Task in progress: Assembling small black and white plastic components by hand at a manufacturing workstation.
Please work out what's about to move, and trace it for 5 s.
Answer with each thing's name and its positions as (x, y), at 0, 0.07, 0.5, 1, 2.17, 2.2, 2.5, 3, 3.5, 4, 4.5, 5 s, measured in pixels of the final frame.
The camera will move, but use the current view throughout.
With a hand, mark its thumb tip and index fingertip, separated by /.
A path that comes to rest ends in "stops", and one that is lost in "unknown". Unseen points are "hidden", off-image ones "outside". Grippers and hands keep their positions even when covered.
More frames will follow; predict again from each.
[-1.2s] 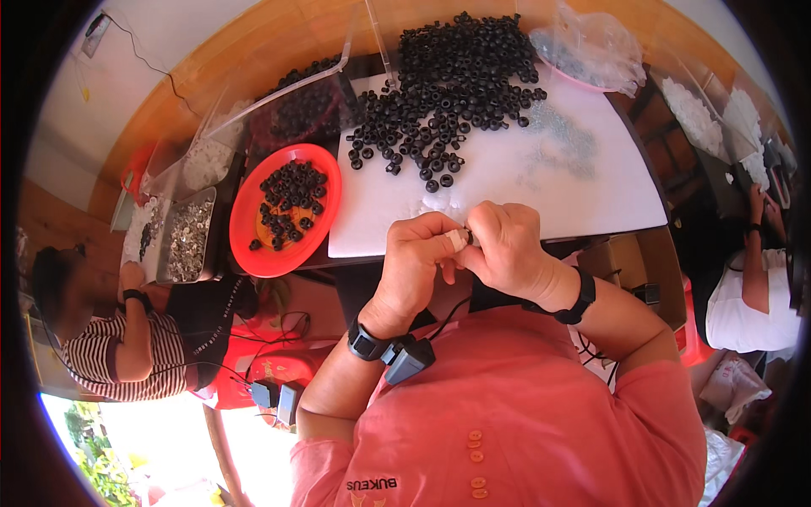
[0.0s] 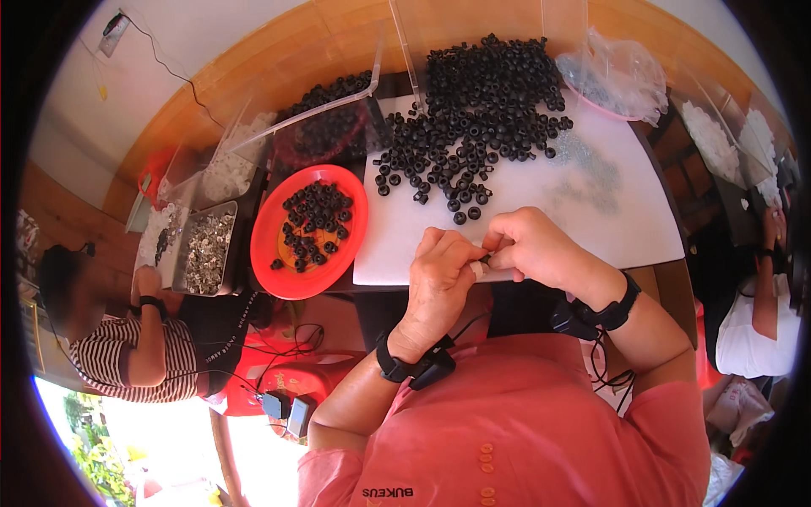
black plastic cap: (485, 259) (484, 257) (492, 257) hidden hidden hidden hidden (517, 270) hidden hidden hidden hidden
black plastic cap: (459, 218) (459, 218) (459, 218) (459, 218) (459, 218) (459, 218) (459, 218) (459, 218) (450, 215) (445, 236) (481, 257) (472, 263)
small metal springs: hidden hidden hidden hidden (577, 223) (578, 224) (573, 221) (522, 267) (515, 247) (516, 247) (486, 253) hidden
left hand: (476, 269)/(482, 256) (476, 267)/(481, 254) (484, 265)/(490, 253) (490, 271)/(490, 265) (528, 213)/(533, 209) (527, 212)/(532, 210) (530, 211)/(531, 208) (504, 262)/(510, 261) (453, 222)/(448, 214) (438, 239)/(441, 231) (470, 254)/(481, 244) (467, 256)/(478, 245)
right hand: (492, 265)/(492, 257) (493, 264)/(493, 257) (497, 261)/(502, 259) (509, 257)/(508, 256) (580, 221)/(585, 217) (581, 222)/(585, 219) (575, 223)/(581, 218) (526, 263)/(523, 257) (520, 249)/(523, 243) (522, 248)/(526, 243) (497, 255)/(499, 253) (484, 281)/(480, 251)

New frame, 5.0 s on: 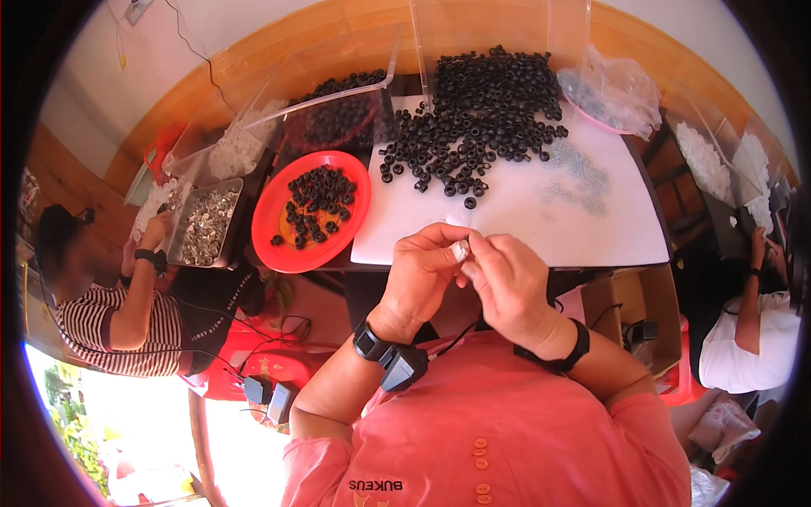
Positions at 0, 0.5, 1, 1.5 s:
black plastic cap: (465, 246) (449, 222) (445, 225) (461, 209)
left hand: (460, 241)/(471, 233) (437, 222)/(450, 212) (437, 226)/(450, 217) (455, 211)/(464, 200)
right hand: (475, 264)/(473, 231) (500, 177)/(491, 172) (498, 174)/(489, 173) (505, 189)/(499, 186)

